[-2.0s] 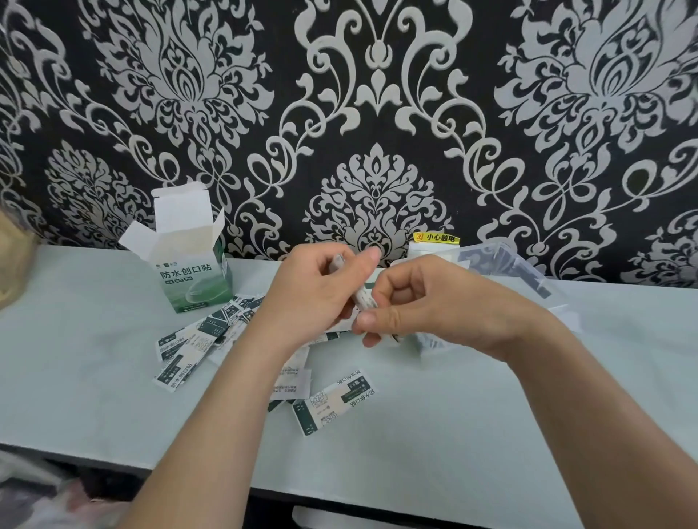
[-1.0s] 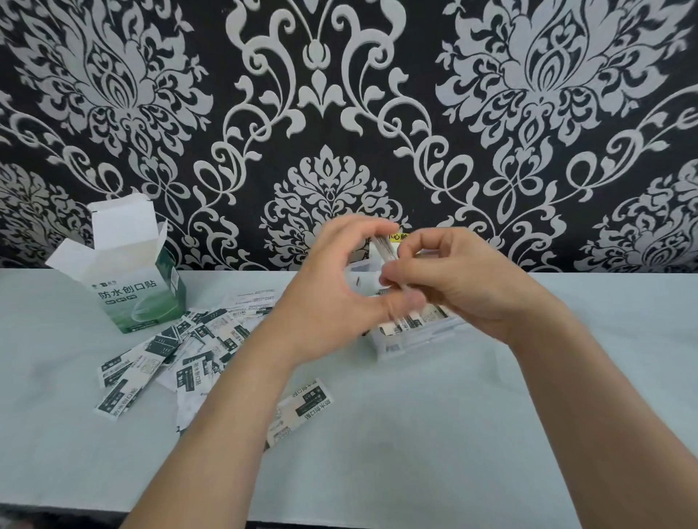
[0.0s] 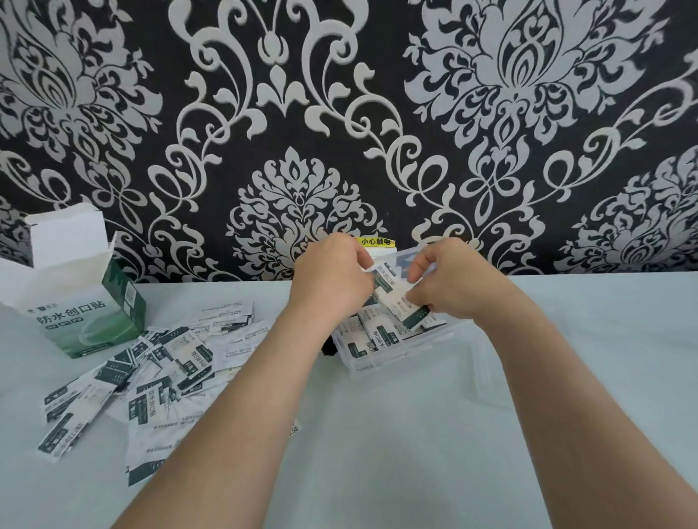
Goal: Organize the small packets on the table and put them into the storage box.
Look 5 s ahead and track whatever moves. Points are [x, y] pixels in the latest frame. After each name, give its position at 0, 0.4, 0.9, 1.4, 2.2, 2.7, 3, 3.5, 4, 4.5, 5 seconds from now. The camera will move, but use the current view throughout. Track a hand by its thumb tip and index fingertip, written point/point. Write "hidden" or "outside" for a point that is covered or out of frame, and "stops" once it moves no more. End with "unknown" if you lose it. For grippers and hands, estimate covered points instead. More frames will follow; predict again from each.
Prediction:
stack of bandage packets: [397, 297] [404, 301] [399, 309] [403, 313] [398, 310] stops
stack of bandage packets: hidden hidden hidden hidden [241, 358] [258, 348] [254, 357] [228, 344] [198, 331] [239, 327] [237, 336]
left hand: [373, 271]/[377, 263] [373, 279]/[394, 282] [372, 323]/[383, 321] [377, 316]/[388, 319] [234, 376]/[231, 368] [259, 360]/[259, 355] [256, 369]/[264, 329] [230, 341]/[239, 328] [200, 364]/[178, 349] [232, 366]/[251, 355] [217, 316]/[218, 287]
right hand: [407, 293]/[410, 284] [422, 285]/[418, 281] [418, 284]/[421, 283] [416, 288]/[407, 278] [260, 363]/[247, 357] [289, 374]/[270, 328] [284, 363]/[265, 336] [284, 365]/[274, 349] [261, 339]/[275, 357] [234, 309]/[210, 336] [237, 332]/[223, 353]

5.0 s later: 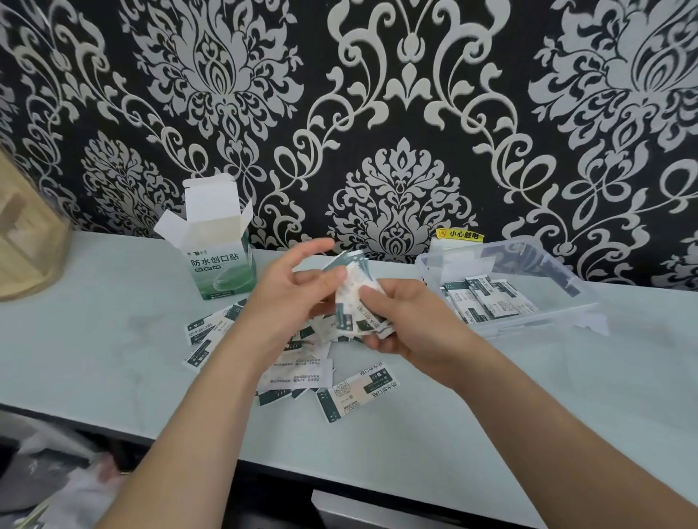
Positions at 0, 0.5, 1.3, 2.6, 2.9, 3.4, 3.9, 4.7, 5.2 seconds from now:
stack of bandage packets: [358, 294] [370, 259] [375, 283] [353, 303] [377, 286] [378, 288] [359, 304] [395, 287] [418, 273]
left hand: [345, 275]/[346, 251] [315, 275]/[311, 269] [342, 299]/[348, 289] [350, 268]/[357, 254] [363, 349]/[341, 310] [321, 297]/[343, 288] [350, 287]/[358, 237] [366, 203]/[368, 265] [413, 208]/[423, 205]
right hand: [358, 291]/[344, 308] [385, 266]/[378, 293] [377, 286]/[372, 280] [359, 298]/[343, 309] [382, 292]/[371, 298] [388, 297]/[371, 300] [360, 299]/[344, 306] [376, 275]/[374, 284] [414, 255]/[387, 267]

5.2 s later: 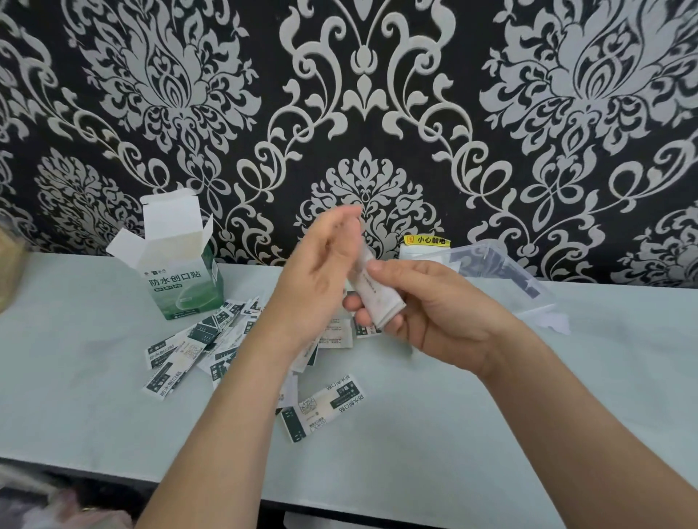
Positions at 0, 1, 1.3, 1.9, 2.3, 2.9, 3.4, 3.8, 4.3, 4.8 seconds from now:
stack of bandage packets: [373, 286] [442, 261] [434, 276] [412, 303] [440, 317] [463, 316] [463, 315] [466, 317] [461, 316] [435, 319]
left hand: [362, 222]/[377, 216] [451, 239]/[450, 224] [409, 264]/[425, 247] [400, 270]/[409, 259] [421, 304]/[443, 313] [444, 342]/[454, 351] [441, 347]/[454, 354] [442, 343]/[455, 345] [442, 316]/[443, 321] [416, 298]/[412, 312]
right hand: [366, 268]/[344, 280] [430, 271]/[450, 276] [429, 274]/[436, 279] [415, 301]/[412, 289] [447, 292]/[434, 291] [468, 294]/[438, 304] [470, 296]/[448, 302] [472, 296]/[464, 309] [470, 285]/[455, 302] [440, 296]/[435, 306]

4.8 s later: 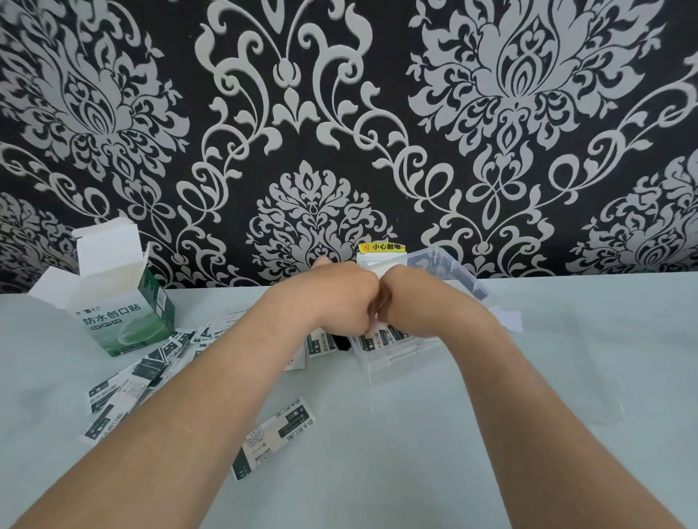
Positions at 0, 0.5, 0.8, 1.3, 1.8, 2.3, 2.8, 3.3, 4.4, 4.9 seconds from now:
stack of bandage packets: [381, 333] [370, 333] [366, 329] [370, 326] stops
stack of bandage packets: hidden hidden hidden hidden [264, 330] [285, 301] [291, 319] [256, 312] [294, 292] [281, 307]
left hand: [363, 312]/[360, 326] [352, 287]/[362, 297] [323, 266]/[341, 270] [242, 332]/[242, 296] [223, 316]/[236, 328] [243, 308]/[246, 300] [262, 298]/[264, 306] [240, 288]/[257, 287] [232, 312]/[234, 295] [285, 344]/[277, 320]
right hand: [387, 307]/[383, 318] [370, 310]/[365, 300] [367, 312]/[359, 301] [289, 281]/[259, 284] [279, 348]/[270, 346] [287, 291]/[272, 291] [284, 318]/[275, 308] [248, 302]/[230, 300] [263, 284]/[258, 288] [277, 301]/[266, 317]

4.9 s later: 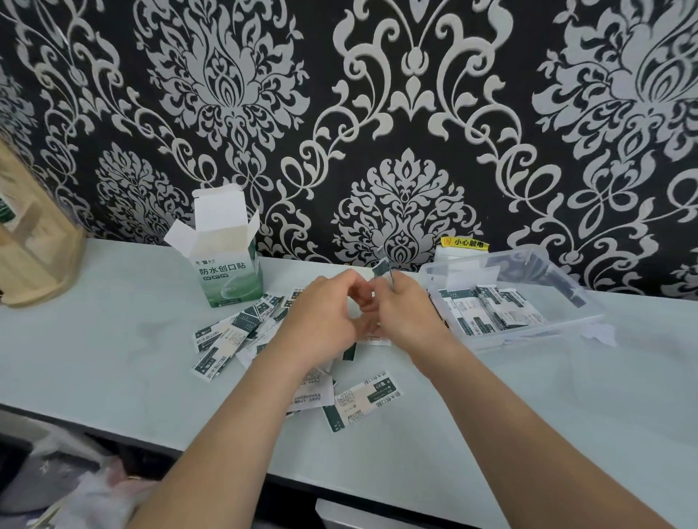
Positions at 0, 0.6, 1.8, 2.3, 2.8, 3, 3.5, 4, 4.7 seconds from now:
stack of bandage packets: [380, 284] [381, 288] [400, 295] [415, 283] [400, 273] [403, 290] [407, 284] [459, 256] [500, 256]
left hand: [379, 319]/[373, 295] [362, 294]/[361, 288] [352, 272]/[376, 231] [433, 325]/[444, 233] [440, 329]/[428, 261] [396, 277]/[410, 272] [390, 260]/[409, 267] [475, 303]/[459, 197] [522, 297]/[520, 229]
right hand: [376, 277]/[365, 291] [367, 300]/[367, 309] [380, 274]/[359, 282] [383, 285]/[371, 286] [402, 302]/[394, 308] [413, 309]/[397, 303] [394, 296]/[415, 285] [434, 255]/[434, 266] [481, 250]/[474, 258]

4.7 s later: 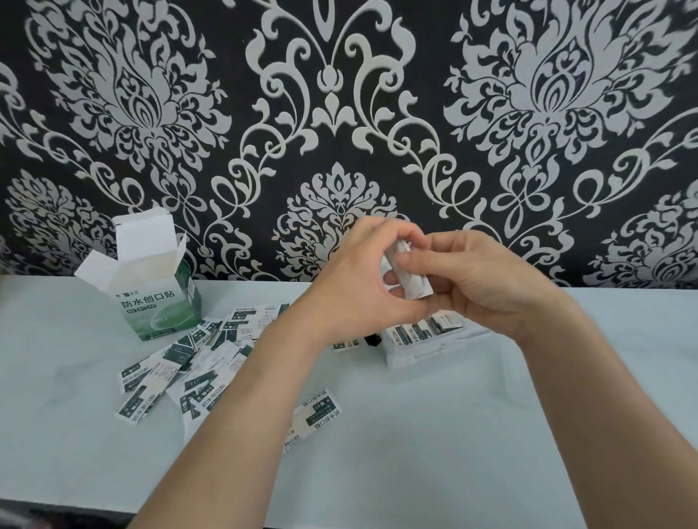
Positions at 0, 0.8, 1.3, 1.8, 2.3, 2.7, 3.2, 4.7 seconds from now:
stack of bandage packets: [407, 268] [404, 313] [412, 319] [407, 319] stops
stack of bandage packets: hidden hidden hidden hidden [244, 383] [263, 356] [276, 309] [306, 319]
single green and white bandage packet: [305, 421] [305, 421] [305, 421] [305, 421] [287, 421] [289, 404] [259, 419] [259, 419]
left hand: [438, 305]/[431, 239] [394, 312]/[382, 338] [393, 313]/[391, 332] [288, 400]/[306, 341] [238, 442]/[262, 349] [250, 369]/[270, 346] [266, 333]/[266, 318] [300, 301]/[293, 312]
right hand: [393, 263]/[390, 270] [398, 315]/[416, 303] [409, 298]/[417, 290] [295, 330]/[301, 309] [277, 434]/[249, 356] [290, 382]/[284, 357] [269, 310]/[258, 318] [278, 279]/[273, 321]

